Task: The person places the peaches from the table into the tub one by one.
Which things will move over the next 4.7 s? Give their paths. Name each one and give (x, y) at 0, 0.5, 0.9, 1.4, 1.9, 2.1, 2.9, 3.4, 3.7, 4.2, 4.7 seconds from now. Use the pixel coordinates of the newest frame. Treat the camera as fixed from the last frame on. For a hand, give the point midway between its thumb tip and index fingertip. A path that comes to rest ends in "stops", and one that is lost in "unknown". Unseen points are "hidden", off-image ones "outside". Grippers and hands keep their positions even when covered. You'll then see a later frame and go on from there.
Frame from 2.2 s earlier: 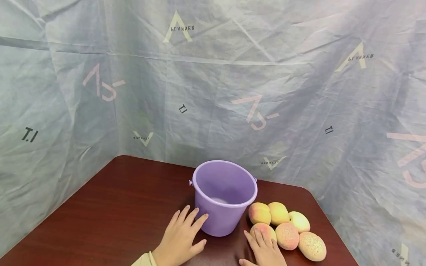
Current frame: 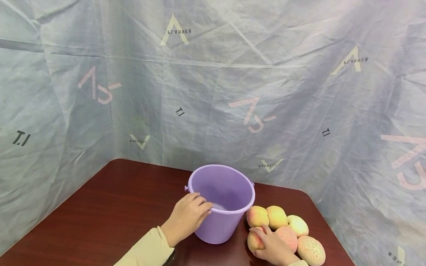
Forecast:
left hand: (212, 209) (207, 216) (205, 218) (206, 218) (207, 220) (209, 221) (210, 221) (211, 218) stops

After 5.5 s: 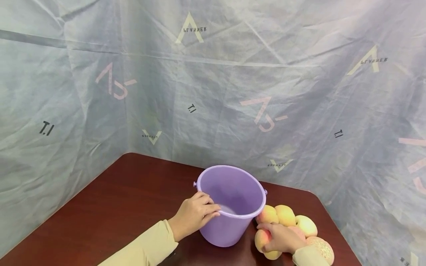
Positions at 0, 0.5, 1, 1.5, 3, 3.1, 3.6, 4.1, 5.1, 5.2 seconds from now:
yellow peach with pink blush: (268, 243) (270, 244) (274, 245) (276, 239) (279, 226) (279, 225) (282, 221) (284, 219) (281, 210) (280, 208)
right hand: (262, 240) (265, 243) (270, 244) (273, 239) (275, 226) (275, 225) (278, 221) (279, 220) (278, 209) (278, 207)

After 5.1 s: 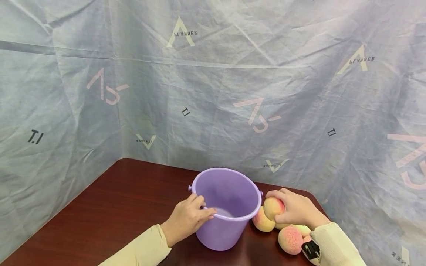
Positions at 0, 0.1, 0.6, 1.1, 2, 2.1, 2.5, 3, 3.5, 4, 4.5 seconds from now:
yellow peach with pink blush: (276, 210) (275, 208) (274, 201) (273, 193) (265, 188) (264, 188) (257, 187) (249, 187) (244, 191) (238, 193) (238, 195)
right hand: (273, 209) (273, 208) (272, 202) (272, 196) (264, 191) (263, 191) (257, 190) (248, 190) (242, 193) (237, 195) (235, 195)

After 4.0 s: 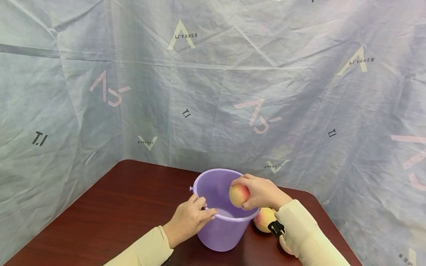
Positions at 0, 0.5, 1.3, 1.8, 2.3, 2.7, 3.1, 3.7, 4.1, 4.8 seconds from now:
yellow peach with pink blush: (241, 195) (240, 197) (231, 196) (228, 196) (226, 193) (227, 192) (228, 197) (228, 197) (229, 198) (220, 209)
right hand: (240, 197) (238, 198) (229, 199) (226, 199) (221, 196) (223, 196) (222, 201) (223, 199) (224, 200) (226, 197)

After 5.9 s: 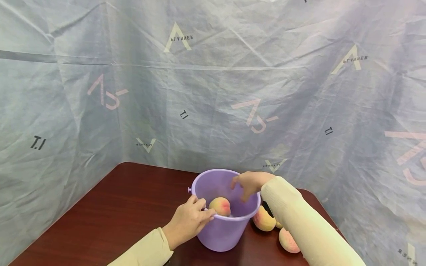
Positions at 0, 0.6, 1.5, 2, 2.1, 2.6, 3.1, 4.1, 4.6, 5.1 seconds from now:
right hand: (239, 196) (250, 197) (263, 193) (264, 196) (266, 198) (272, 210) (265, 215) (259, 213) (258, 214) (257, 217)

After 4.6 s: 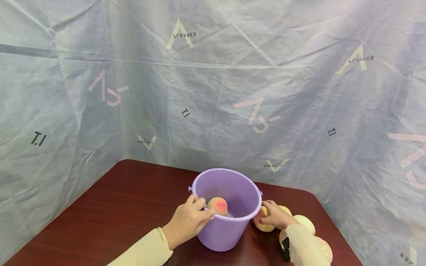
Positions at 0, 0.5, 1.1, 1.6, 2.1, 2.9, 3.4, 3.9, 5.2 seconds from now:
yellow peach with red patch: (265, 219) (265, 219) (264, 223) (265, 231) (267, 239) (265, 237) (266, 238) (268, 239) (272, 215)
right hand: (259, 214) (258, 217) (256, 221) (259, 231) (260, 240) (259, 236) (260, 239) (260, 238) (266, 213)

